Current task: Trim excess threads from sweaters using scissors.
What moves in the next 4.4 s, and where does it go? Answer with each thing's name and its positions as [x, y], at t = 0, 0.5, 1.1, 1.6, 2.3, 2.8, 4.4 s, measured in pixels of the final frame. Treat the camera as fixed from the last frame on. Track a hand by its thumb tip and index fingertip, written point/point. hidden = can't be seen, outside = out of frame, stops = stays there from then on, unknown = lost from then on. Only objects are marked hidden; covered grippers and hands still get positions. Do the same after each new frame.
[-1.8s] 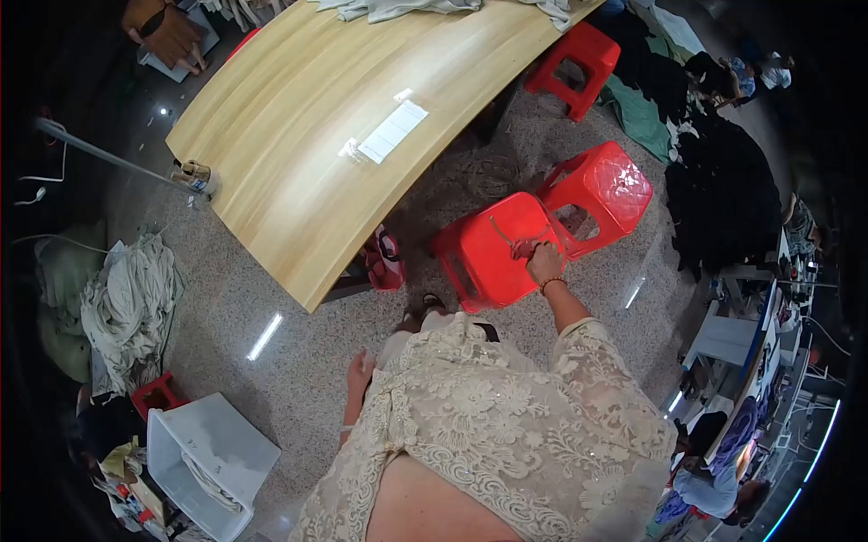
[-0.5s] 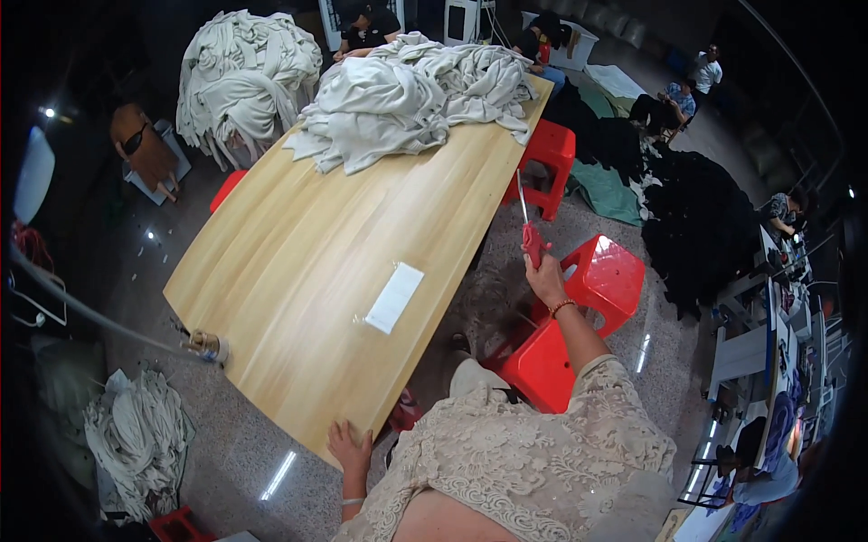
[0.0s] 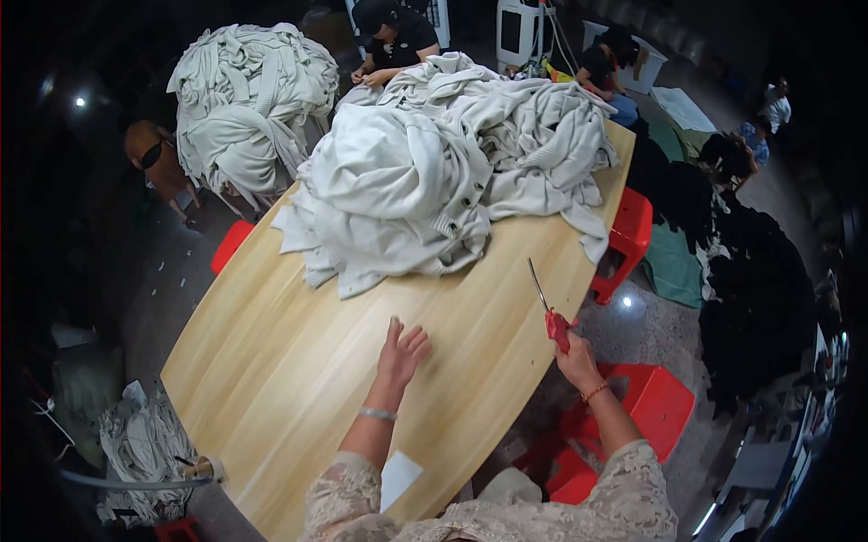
red-handled scissors: [552, 318] [565, 309] [489, 277] [375, 220] [602, 120] [567, 15] [396, 363]
light grey buttoned sweater: [387, 169] [399, 169] [367, 257] [334, 268] [479, 188] [483, 258] [346, 471]
pile of light grey sweaters: [380, 203] [386, 204] [362, 285] [351, 297] [354, 277] stops
left hand: [392, 319]/[406, 323] [411, 234]/[420, 232] [347, 353]/[340, 350] [377, 353]/[357, 344] [414, 196]/[389, 156] [525, 370]/[535, 337] [250, 476]/[253, 477]
right hand: [557, 344]/[559, 336] [568, 329]/[569, 324] [493, 304]/[497, 284] [404, 255]/[393, 229] [591, 185]/[581, 145] [567, 63]/[550, 49] [428, 374]/[414, 360]

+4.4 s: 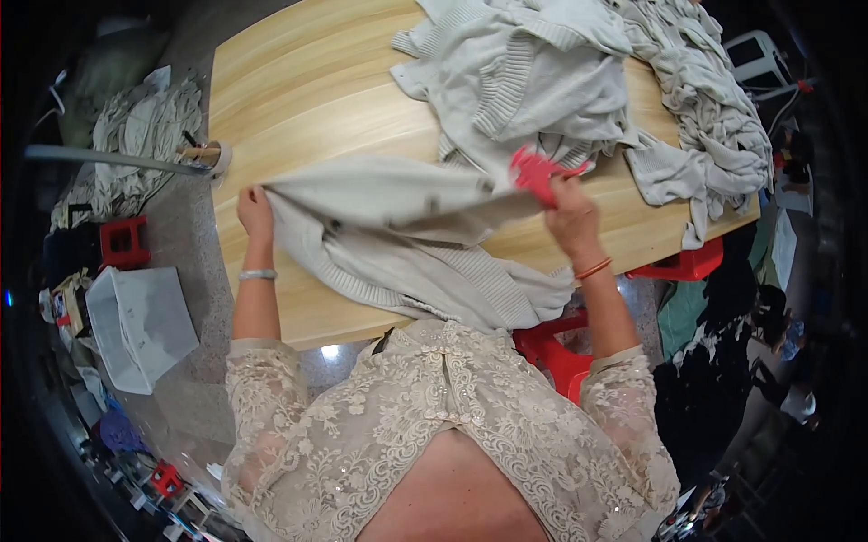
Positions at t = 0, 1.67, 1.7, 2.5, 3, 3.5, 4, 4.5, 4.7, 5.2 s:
red-handled scissors: [526, 168] [567, 176] [559, 191] [488, 247] [443, 238] [367, 224] [392, 238] [457, 257] [435, 261] [471, 267]
light grey buttoned sweater: [400, 230] [388, 202] [388, 209] [388, 184] stops
left hand: [258, 184]/[259, 187] [303, 272]/[304, 261] [314, 281]/[315, 267] [386, 236]/[380, 201] [375, 227]/[356, 196] [376, 229]/[361, 199] [370, 233]/[358, 203] [394, 233]/[395, 215] [389, 235]/[389, 217] [410, 239]/[408, 219]
right hand: [544, 200]/[546, 180] [592, 200]/[589, 184] [587, 213]/[584, 197] [514, 260]/[510, 251] [471, 254]/[463, 243] [392, 240]/[398, 227] [418, 260]/[424, 247] [467, 279]/[476, 270] [450, 283]/[464, 274] [481, 286]/[489, 276]

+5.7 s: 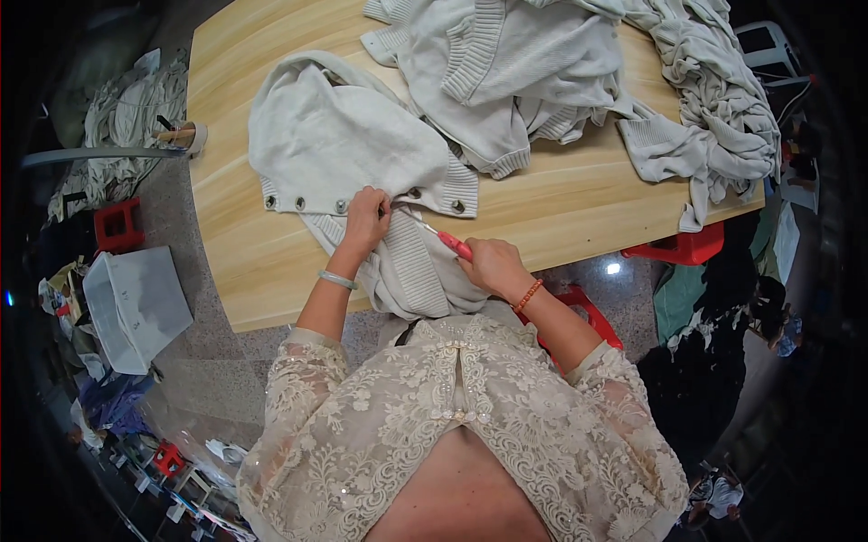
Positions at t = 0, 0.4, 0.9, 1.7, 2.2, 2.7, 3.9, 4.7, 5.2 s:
red-handled scissors: [445, 238] [485, 245] [492, 242] [527, 248] [458, 260] [416, 227] [537, 153] [480, 141] [476, 137]
light grey buttoned sweater: [364, 165] [365, 165] [369, 163] [359, 172] [353, 183] [352, 178] [386, 165] [374, 150] [376, 144]
left hand: [385, 212]/[386, 201] [425, 208]/[423, 190] [431, 212]/[432, 198] [473, 218]/[472, 197] [365, 296]/[372, 281] [356, 260]/[338, 248] [372, 233]/[369, 229] outside outside
right hand: [458, 262]/[470, 257] [502, 265]/[507, 255] [506, 266]/[514, 260] [534, 267]/[545, 265] [476, 279]/[480, 275] [428, 256]/[424, 251] [543, 191]/[535, 172] [481, 174]/[500, 163] [477, 167]/[496, 166]

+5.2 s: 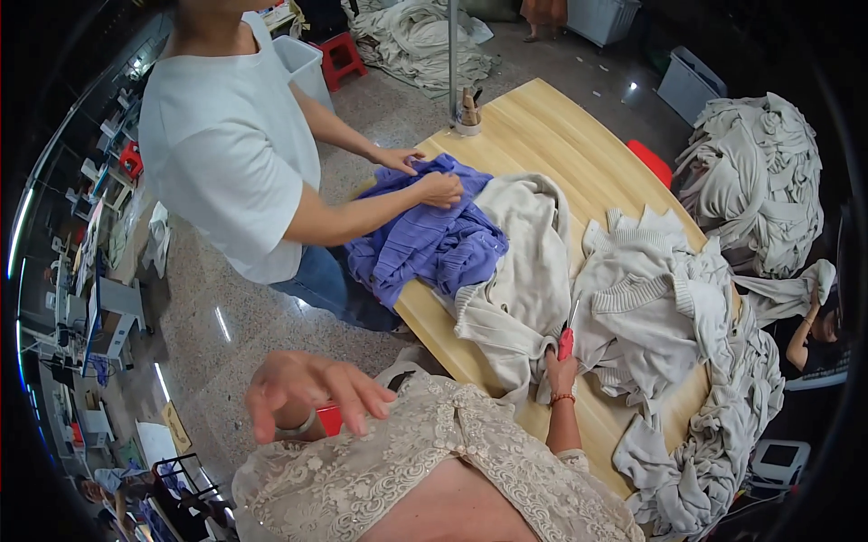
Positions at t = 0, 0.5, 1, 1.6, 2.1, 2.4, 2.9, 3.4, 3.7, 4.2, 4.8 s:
red-handled scissors: [567, 335] [574, 333] hidden hidden hidden hidden [574, 342] [568, 346] [565, 351] [562, 372] [569, 406]
light grey buttoned sweater: [522, 271] [522, 262] [518, 233] [514, 211] [516, 198] [534, 255] [526, 271] [520, 282] [511, 280] [503, 285] [485, 289]
left hand: [259, 440]/[322, 399] [376, 439]/[442, 371] [284, 456]/[300, 368] [239, 501]/[229, 408] outside/[180, 541] outside [131, 401]/[116, 354] [464, 324]/[473, 299] [464, 338]/[484, 308] [434, 319]/[453, 315] [399, 247]/[402, 250]
right hand: [548, 349]/[555, 361] [557, 340]/[573, 321] [482, 271]/[485, 246] [456, 256]/[458, 230] [440, 258]/[441, 233] [500, 287]/[510, 265] [553, 354]/[558, 363] [548, 356]/[554, 368] [548, 358]/[551, 371] [540, 384]/[544, 384] [549, 416]/[551, 412]

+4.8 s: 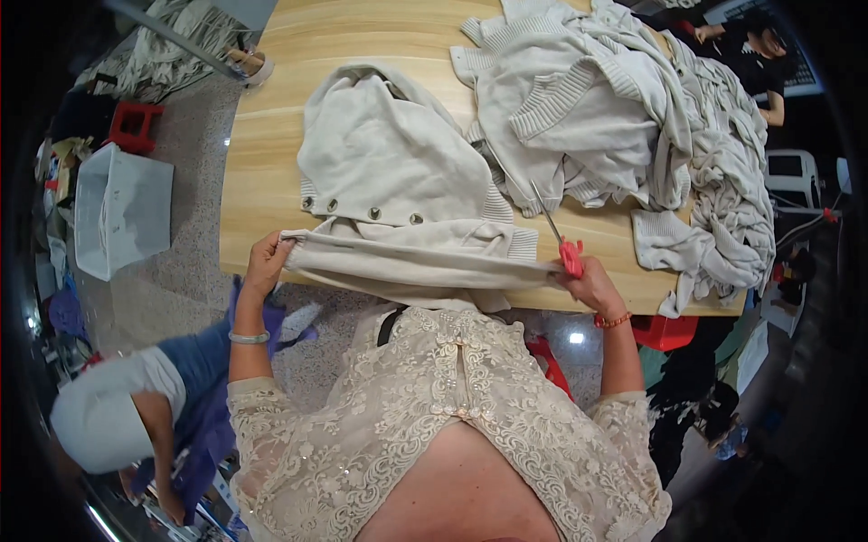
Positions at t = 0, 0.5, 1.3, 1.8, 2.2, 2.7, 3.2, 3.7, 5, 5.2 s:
red-handled scissors: [567, 249] [576, 245] [533, 258] [565, 263] [473, 242] [493, 256] [394, 232] [400, 259] [502, 245] [549, 280]
light grey buttoned sweater: [400, 196] [404, 186] [404, 186] [404, 186] [404, 186] [404, 186] [404, 186] [400, 180] [355, 62] [377, 1]
left hand: [291, 240]/[297, 238] [375, 234]/[371, 204] [514, 262]/[526, 232] [516, 262]/[527, 233] [515, 256]/[529, 231] [406, 253]/[400, 215] [378, 241]/[377, 215] [318, 223]/[316, 213] outside outside
right hand: [555, 273]/[554, 266] [588, 259]/[595, 256] [539, 277]/[547, 274] [562, 284]/[571, 279] [489, 260]/[497, 254] [495, 273]/[507, 266] [406, 253]/[426, 248] [402, 282]/[422, 277] [505, 270]/[517, 255] [547, 298]/[549, 301]

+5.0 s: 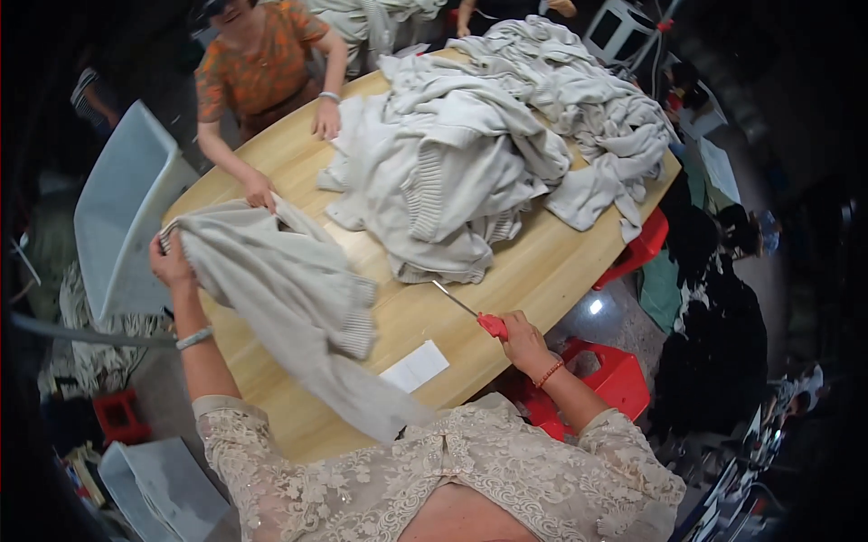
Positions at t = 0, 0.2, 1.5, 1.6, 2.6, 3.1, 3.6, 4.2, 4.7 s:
red-handled scissors: [484, 320] [537, 310] [506, 200] [485, 219] [486, 343] [398, 338] [407, 251] [438, 272] [480, 312]
light grey buttoned sweater: [278, 278] [261, 225] stops
light grey buttoned sweater: hidden hidden [535, 169] [529, 182] [367, 356] [327, 377] [316, 401] [367, 377] [359, 380]
left hand: [174, 232]/[165, 228] [279, 192]/[246, 172] [494, 341]/[474, 289] [498, 343]/[480, 291] [362, 399]/[337, 377] [250, 396]/[246, 368] [200, 453]/[187, 416] [305, 432]/[292, 427] [448, 344]/[434, 317]
right hand: [502, 333]/[500, 317] [547, 322]/[550, 322] [540, 238]/[541, 217] [511, 264]/[514, 241] [503, 363]/[495, 336] [409, 379]/[393, 355] [412, 289]/[405, 279] [465, 281]/[473, 281] [504, 317]/[493, 306]

